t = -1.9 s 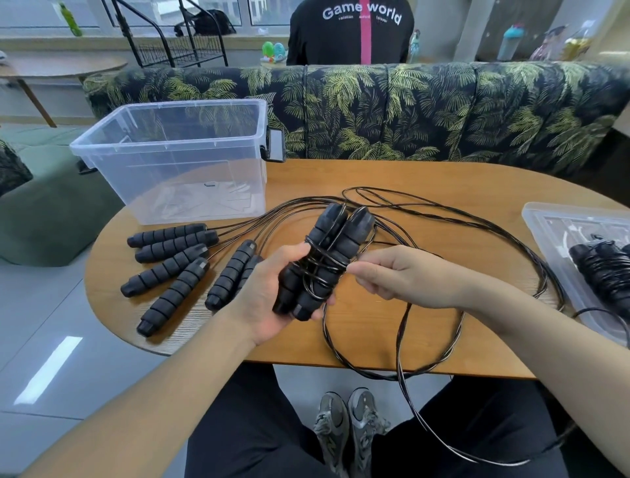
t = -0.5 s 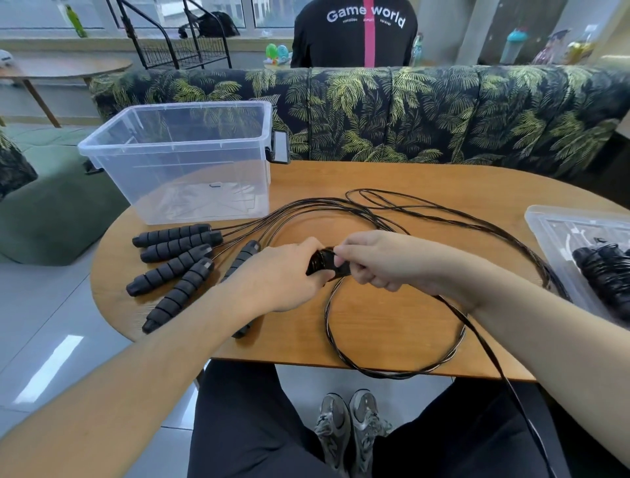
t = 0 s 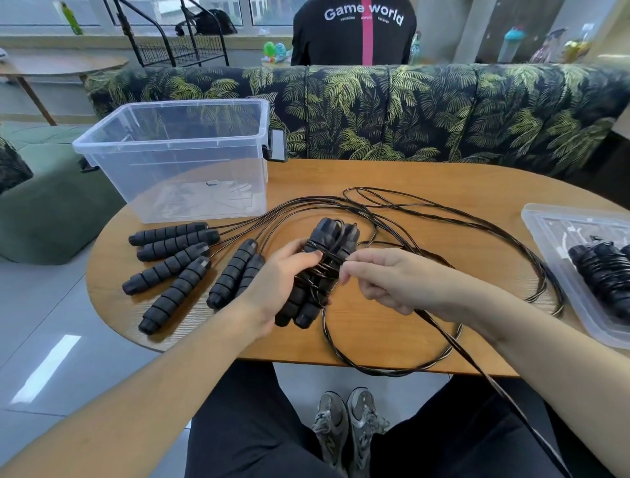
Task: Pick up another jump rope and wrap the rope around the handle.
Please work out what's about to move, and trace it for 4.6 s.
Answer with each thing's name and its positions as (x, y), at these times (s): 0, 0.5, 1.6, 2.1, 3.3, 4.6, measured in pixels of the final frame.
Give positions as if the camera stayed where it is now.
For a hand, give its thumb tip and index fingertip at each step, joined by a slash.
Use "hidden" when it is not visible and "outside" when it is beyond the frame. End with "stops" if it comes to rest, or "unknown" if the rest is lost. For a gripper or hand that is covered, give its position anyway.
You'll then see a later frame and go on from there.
black jump rope with foam handles: (317, 273) (305, 274) (301, 285) (310, 279) (302, 291) (301, 284)
left hand: (319, 255)/(331, 252) (307, 236)/(331, 270) (341, 269)/(338, 243) (339, 268)/(326, 243) (342, 291)/(335, 246) (335, 265)/(335, 266)
right hand: (344, 263)/(342, 285) (370, 271)/(389, 294) (331, 253)/(327, 270) (352, 269)/(343, 290) (315, 244)/(334, 260) (361, 284)/(384, 276)

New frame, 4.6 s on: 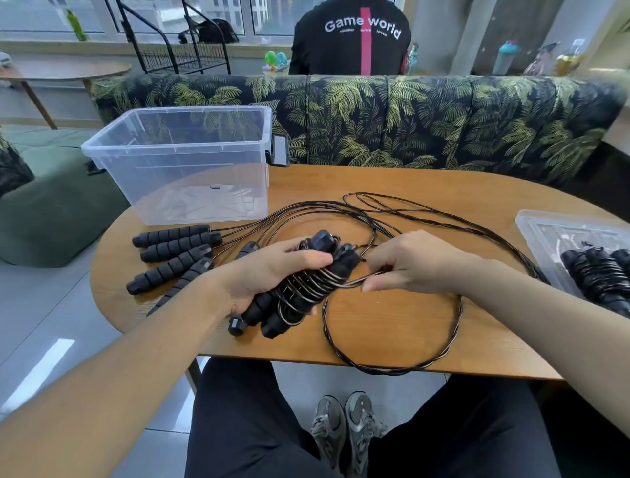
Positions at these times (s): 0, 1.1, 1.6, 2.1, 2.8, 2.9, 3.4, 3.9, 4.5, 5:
black jump rope with foam handles: (303, 284) (318, 285) (329, 310) (314, 290) (335, 288) (340, 291) (348, 289) (358, 293) (358, 304) (357, 311)
left hand: (337, 264)/(336, 266) (342, 286)/(332, 264) (350, 312)/(341, 292) (330, 273)/(333, 266) (358, 250)/(360, 250) (358, 250)/(365, 253) (357, 253)/(365, 252) (377, 259)/(374, 255) (383, 277)/(389, 261) (388, 283)/(393, 271)
right hand: (362, 283)/(383, 277) (391, 219)/(371, 217) (370, 235)/(338, 238) (410, 213)/(380, 206) (395, 234)/(369, 220) (396, 235)/(377, 213) (394, 263)/(392, 235) (401, 258)/(401, 233) (402, 281)/(402, 258) (414, 278)/(407, 267)

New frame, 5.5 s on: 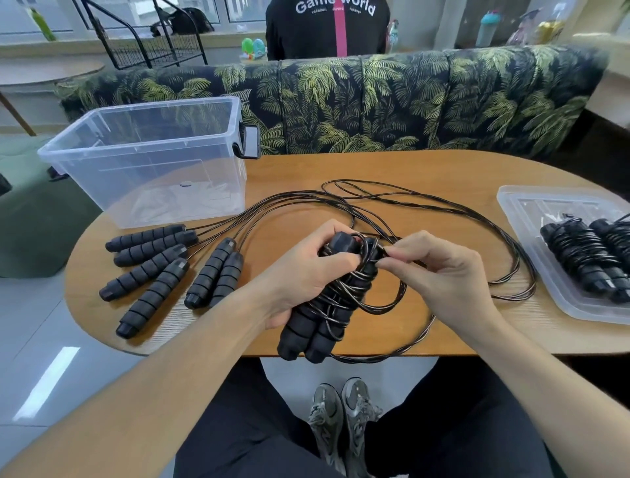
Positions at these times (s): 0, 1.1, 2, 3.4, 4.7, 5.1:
black jump rope with foam handles: (331, 298) (340, 285) (344, 270) (365, 234) (624, 237) outside
left hand: (360, 262)/(359, 249) (374, 254)/(371, 239) (380, 267)/(362, 226) (369, 250)/(361, 208) (591, 221)/(579, 200) (614, 229)/(622, 229)
right hand: (382, 264)/(384, 255) (384, 259)/(373, 237) (373, 249)/(373, 246) (435, 221)/(434, 231) (610, 234)/(608, 214) outside

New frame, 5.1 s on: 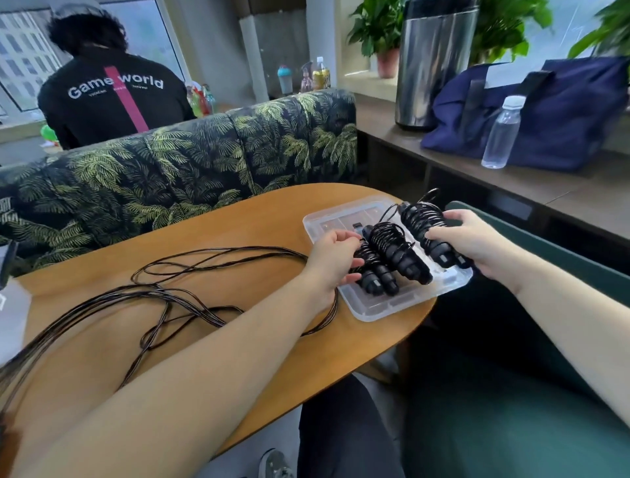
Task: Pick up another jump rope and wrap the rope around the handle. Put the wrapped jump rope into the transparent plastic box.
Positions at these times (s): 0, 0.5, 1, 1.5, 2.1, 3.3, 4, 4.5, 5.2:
black jump rope with foam handles: (433, 234) (426, 242) (426, 245) (426, 245) hidden hidden hidden hidden hidden
black jump rope with foam handles: outside outside outside outside outside (27, 459) outside outside (5, 405)
left hand: (353, 243)/(360, 239) (354, 255)/(361, 253) (296, 277)/(303, 275) (144, 344)/(146, 339) (28, 433)/(6, 382) (71, 426)/(28, 373) (17, 462)/outside outside (2, 395)/(49, 375)
right hand: (424, 234)/(442, 214) (416, 241)/(434, 226) (351, 269)/(350, 242) (211, 330)/(203, 312) (107, 374)/(93, 377) (66, 403)/(32, 401) (57, 383)/(71, 371) (68, 330)/(114, 332) (45, 419)/(24, 409)

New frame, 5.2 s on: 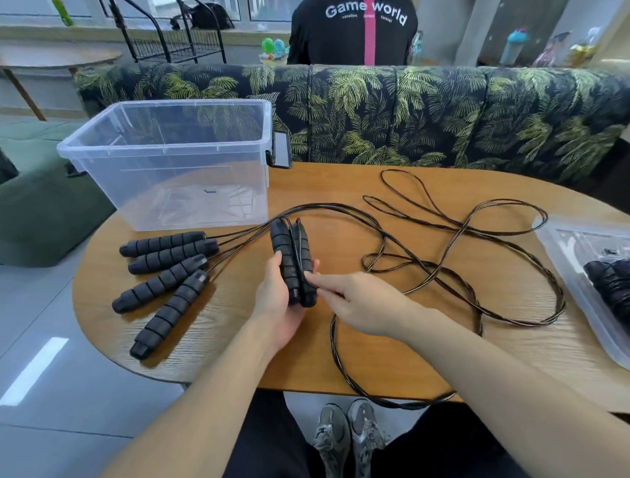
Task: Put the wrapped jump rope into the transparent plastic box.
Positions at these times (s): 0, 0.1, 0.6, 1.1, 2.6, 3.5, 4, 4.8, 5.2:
black jump rope with foam handles: (293, 262) (293, 262) (283, 259) (291, 260) (346, 288) (321, 269) (315, 265) (349, 288) (354, 299)
left hand: (284, 252)/(307, 254) (291, 250)/(309, 255) (298, 263)/(304, 260) (312, 271)/(321, 265) (335, 319)/(331, 277) (335, 283)/(321, 252) (322, 287)/(330, 272) (329, 305)/(340, 283) (341, 310)/(337, 290)
right hand: (321, 289)/(302, 272) (319, 292)/(299, 274) (330, 309)/(330, 301) (365, 312)/(353, 308) (327, 253)/(340, 252) (340, 285)/(346, 293) (344, 284)/(356, 304) (373, 290)/(373, 288) (341, 261)/(370, 259)

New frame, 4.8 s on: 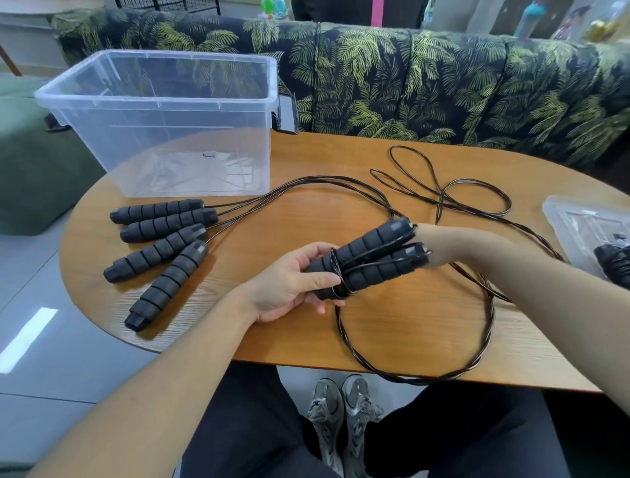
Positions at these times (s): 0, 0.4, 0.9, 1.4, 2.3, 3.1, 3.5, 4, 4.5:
black jump rope with foam handles: (364, 261) (369, 273) (330, 244) (324, 231) (348, 269) (340, 271) (323, 246) (314, 239) (332, 250)
left hand: (338, 280)/(348, 258) (350, 286)/(346, 265) (334, 265)/(325, 226) (318, 249)/(327, 241) (329, 265)/(324, 266) (341, 265)/(336, 256) (322, 257)/(329, 241) (306, 233)/(324, 244) (317, 247)/(327, 255)
right hand: (383, 267)/(384, 264) (351, 235)/(381, 233) (318, 235)/(338, 249) (351, 257)/(362, 279) (369, 264)/(384, 265) (315, 227)/(338, 251) (339, 253)/(351, 277) (362, 271)/(365, 291) (359, 248)/(373, 256)

